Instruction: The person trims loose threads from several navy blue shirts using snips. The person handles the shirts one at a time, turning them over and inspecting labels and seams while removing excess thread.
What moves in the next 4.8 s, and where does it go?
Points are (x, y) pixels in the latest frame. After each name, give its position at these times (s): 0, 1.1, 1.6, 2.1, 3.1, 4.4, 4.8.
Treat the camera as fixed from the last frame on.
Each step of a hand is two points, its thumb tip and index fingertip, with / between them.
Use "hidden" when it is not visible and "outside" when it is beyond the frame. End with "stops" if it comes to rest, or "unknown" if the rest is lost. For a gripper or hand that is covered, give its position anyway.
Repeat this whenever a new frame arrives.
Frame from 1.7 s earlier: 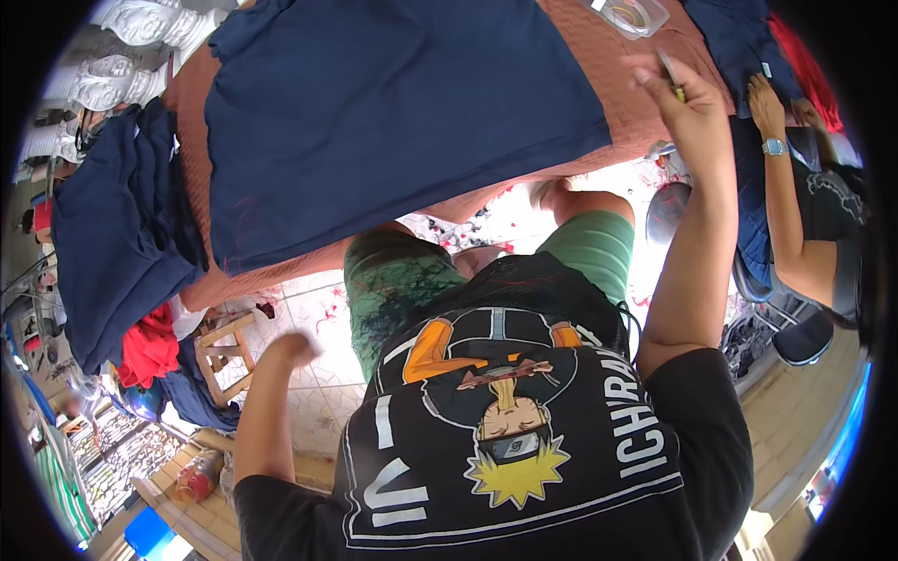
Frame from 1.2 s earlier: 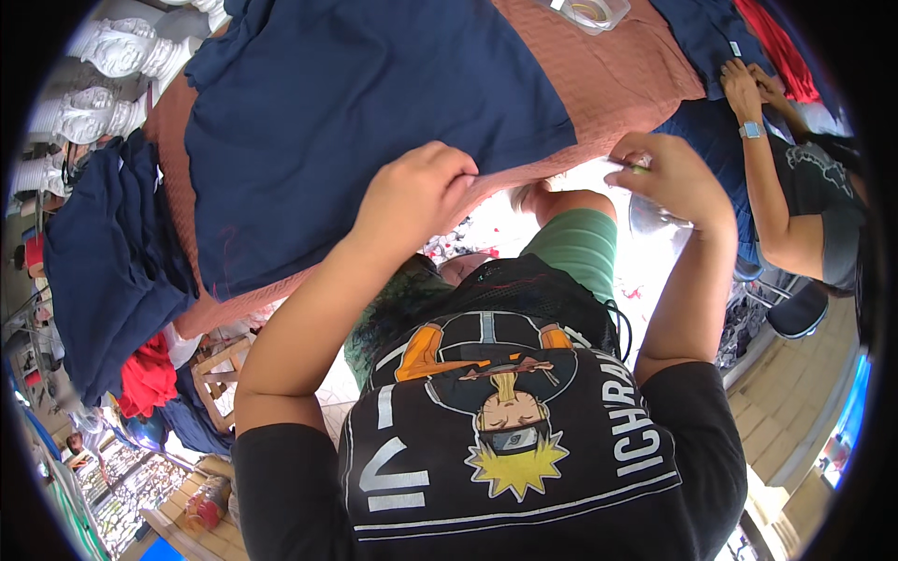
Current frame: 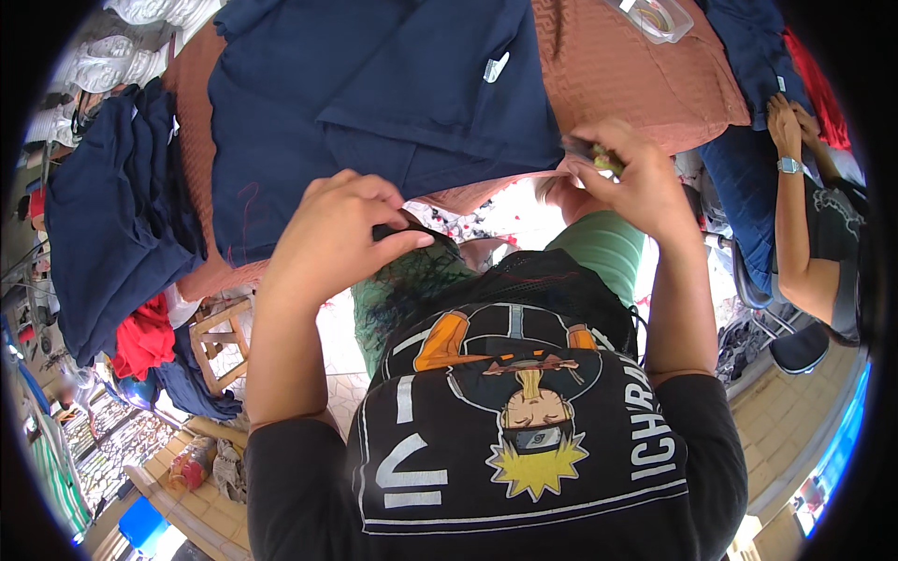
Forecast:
yellow-handled thread snips: (595, 154) (530, 137) (536, 142) (535, 142) (534, 126) (519, 146) (518, 146)
left hand: (411, 233)/(398, 212) (496, 145)/(491, 131) (490, 132)/(493, 128) (490, 125)/(491, 120) (460, 157)/(454, 137) (478, 159)/(470, 133) (461, 154)/(460, 145)
right hand: (578, 164)/(575, 135) (525, 142)/(518, 126) (516, 150)/(522, 130) (524, 150)/(523, 134) (518, 136)/(514, 110) (509, 152)/(504, 138) (509, 154)/(505, 140)

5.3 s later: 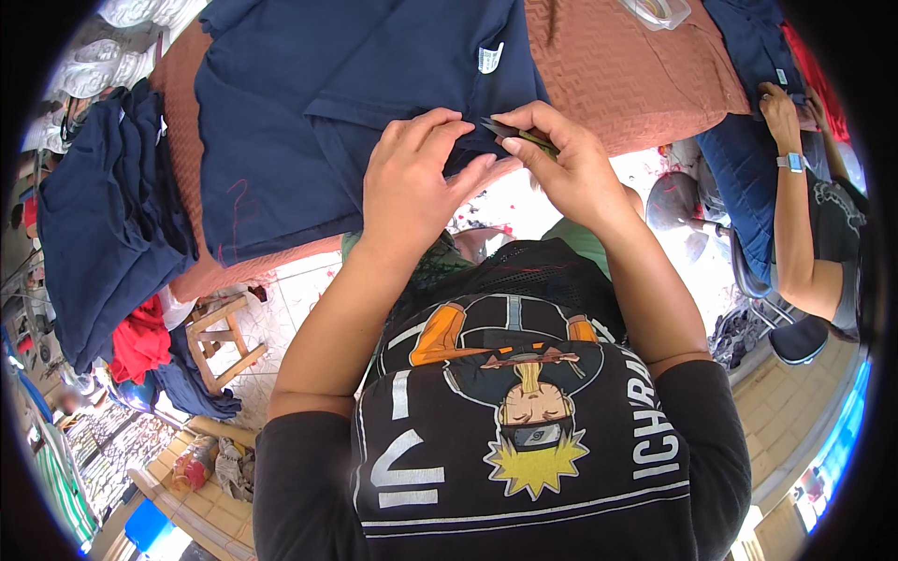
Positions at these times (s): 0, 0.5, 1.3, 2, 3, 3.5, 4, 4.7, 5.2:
yellow-handled thread snips: (518, 135) (518, 137) (520, 140) (521, 143) (516, 142) (516, 142) (512, 148) (485, 146) (501, 145)
left hand: (476, 157)/(465, 126) (456, 142)/(453, 136) (461, 147)/(452, 135) (461, 171)/(445, 147) (465, 146)/(453, 131) (457, 148)/(452, 142) (449, 150)/(446, 138) (447, 172)/(442, 166) (454, 153)/(460, 136)

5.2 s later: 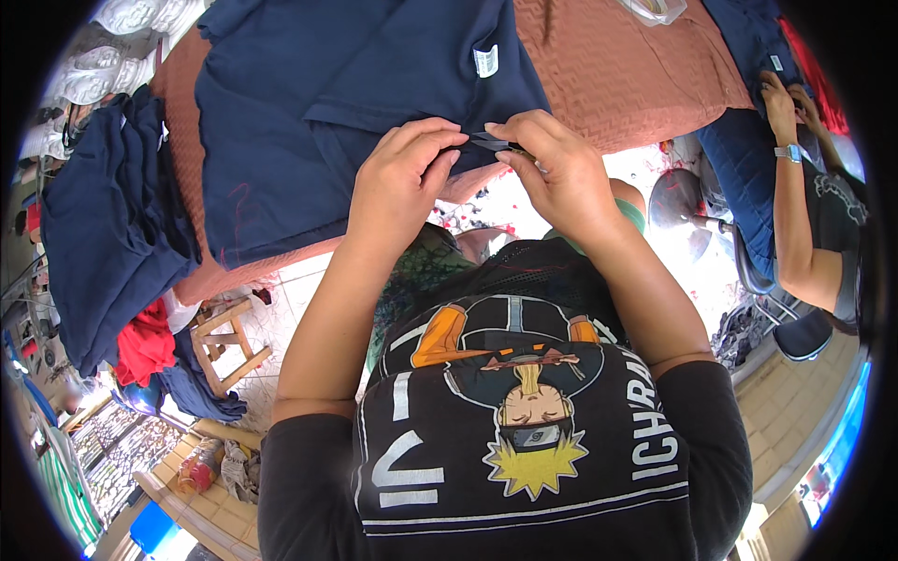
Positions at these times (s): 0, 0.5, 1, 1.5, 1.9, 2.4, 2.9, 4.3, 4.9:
navy blue shirt: (362, 101) (361, 101) (361, 98) (358, 92) (359, 90) (357, 91) (356, 93) (358, 90) (361, 71)
yellow-handled thread snips: (498, 144) (484, 149) (515, 134) (523, 119) (521, 128) (505, 128) (491, 127) (499, 138) (572, 133)
left hand: (452, 153)/(458, 137) (452, 150)/(457, 131) (463, 158)/(456, 145) (459, 124)/(456, 106) (440, 116)/(441, 117) (455, 130)/(453, 110) (447, 113)/(442, 112) (474, 139)/(472, 135) (387, 108)/(395, 80)
right hand: (505, 154)/(496, 131) (496, 160)/(489, 136) (510, 146)/(507, 120) (513, 129)/(510, 102) (510, 137)/(507, 112) (497, 137)/(492, 115) (491, 136)/(484, 116) (511, 147)/(506, 128) (533, 131)/(532, 122)

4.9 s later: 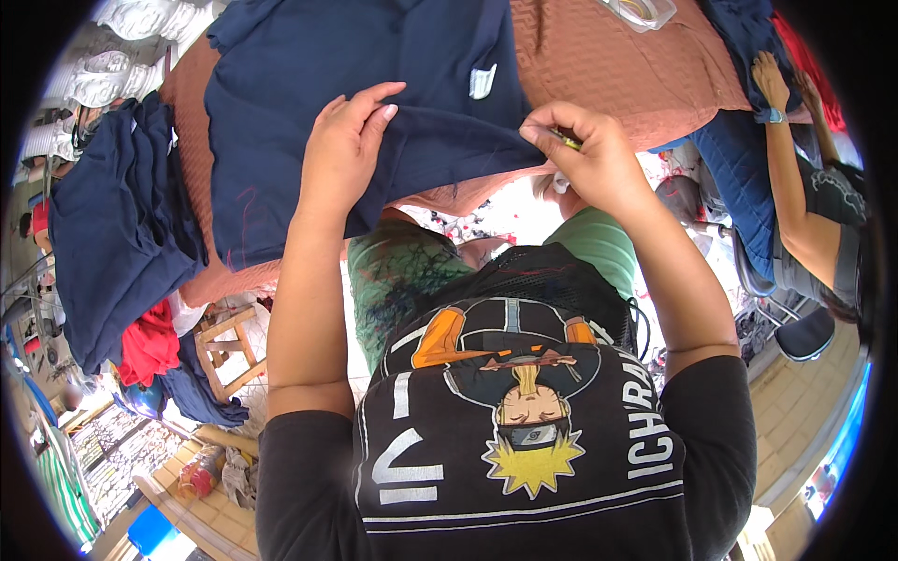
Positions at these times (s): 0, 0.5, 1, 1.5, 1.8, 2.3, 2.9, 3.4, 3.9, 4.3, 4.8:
navy blue shirt: (362, 81) (364, 105) (360, 104) (360, 105) (361, 103) (359, 107) (355, 105) stops
yellow-handled thread snips: (564, 137) (553, 121) (553, 115) (556, 120) (561, 125) (512, 126) (496, 136) (485, 136) (487, 133) (479, 137) (476, 125)
left hand: (387, 116)/(395, 90) (488, 137)/(497, 110) (467, 139)/(468, 133) (467, 139)/(461, 120) (454, 126)/(448, 117) (470, 124)/(462, 115) (459, 116)/(453, 113) (460, 115)/(453, 114) unknown
right hand: (526, 137)/(526, 128) (524, 120)/(523, 117) (523, 117)/(523, 107) (529, 121)/(529, 112) (533, 123)/(538, 103) (501, 133)/(501, 115) (498, 142)/(495, 130) (493, 143)/(491, 132) (496, 141)/(494, 131) (487, 146)/(488, 133) (492, 133)/(489, 120)

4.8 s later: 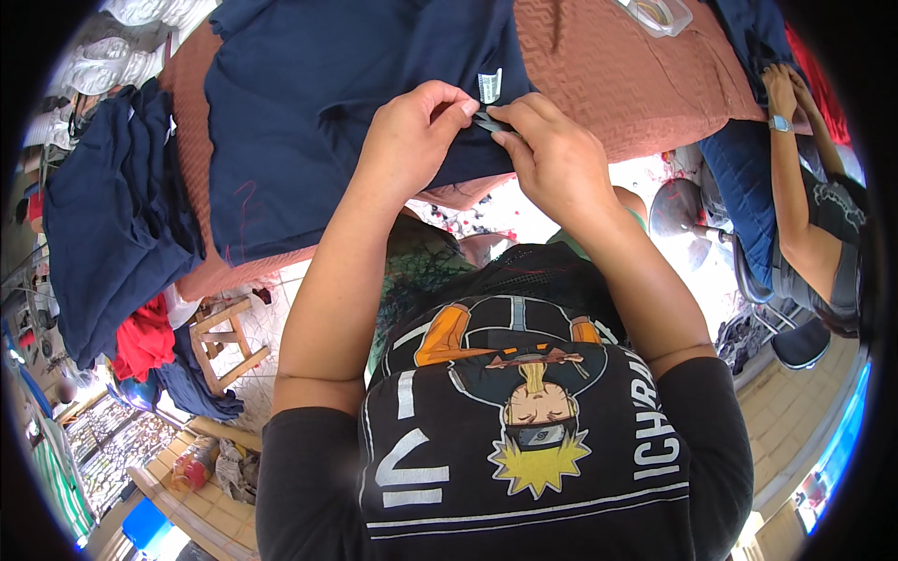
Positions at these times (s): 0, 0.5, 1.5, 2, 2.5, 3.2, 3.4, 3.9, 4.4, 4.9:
navy blue shirt: (362, 98) (365, 111) (482, 29) (394, 66) (373, 63) (352, 84) (378, 78) (376, 77) (371, 80) (385, 69)
yellow-handled thread snips: (490, 123) (539, 114) (735, 40) (590, 85) (371, 117) (369, 139) (374, 157) (369, 168) (380, 130) (469, 95)
left hand: (470, 109)/(467, 117) (469, 196)/(467, 201) (465, 56)/(438, 14) (395, 149)/(391, 135) (344, 135)/(335, 133) (340, 234)/(332, 216) (367, 201)/(342, 192) (336, 194)/(339, 192) (335, 248)/(311, 222) (283, 210)/(264, 184)
right hand: (505, 132)/(503, 119) (534, 127)/(538, 100) (695, 28)/(702, 17) (555, 100)/(557, 71) (357, 132)/(361, 108) (365, 150)/(360, 134) (370, 168)/(364, 151) (369, 176)/(360, 160) (374, 144)/(371, 120) (446, 102)/(422, 80)

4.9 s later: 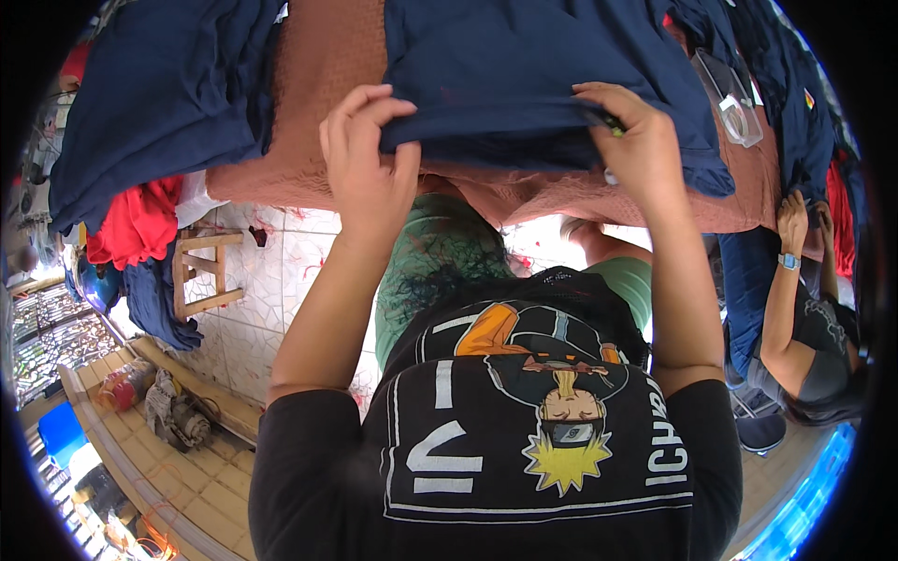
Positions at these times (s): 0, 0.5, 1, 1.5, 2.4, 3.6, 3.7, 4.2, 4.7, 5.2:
navy blue shirt: (540, 67) (555, 73) (555, 80) (560, 79) (556, 83) (449, 4) (437, 6) outside outside (541, 53)
yellow-handled thread snips: (610, 125) (632, 95) (533, 139) (552, 130) (534, 154) (772, 114) (765, 104) (731, 79) (691, 56) (678, 151)
left hand: (399, 139)/(407, 102) (399, 95)/(403, 85) (476, 139)/(477, 127) (498, 205)/(499, 187) (488, 143)/(483, 145) (127, 101)/(120, 98) (206, 53)/(183, 51) (477, 139)/(469, 105) (224, 97)/(226, 89) (497, 63)/(509, 37)
right hand: (588, 121)/(579, 94) (601, 87)/(625, 75) (518, 148)/(523, 126) (539, 140)/(540, 122) (523, 168)/(527, 152) (769, 110)/(776, 99) (750, 105)/(754, 97) outside (668, 51)/(672, 56) (651, 151)/(649, 132)

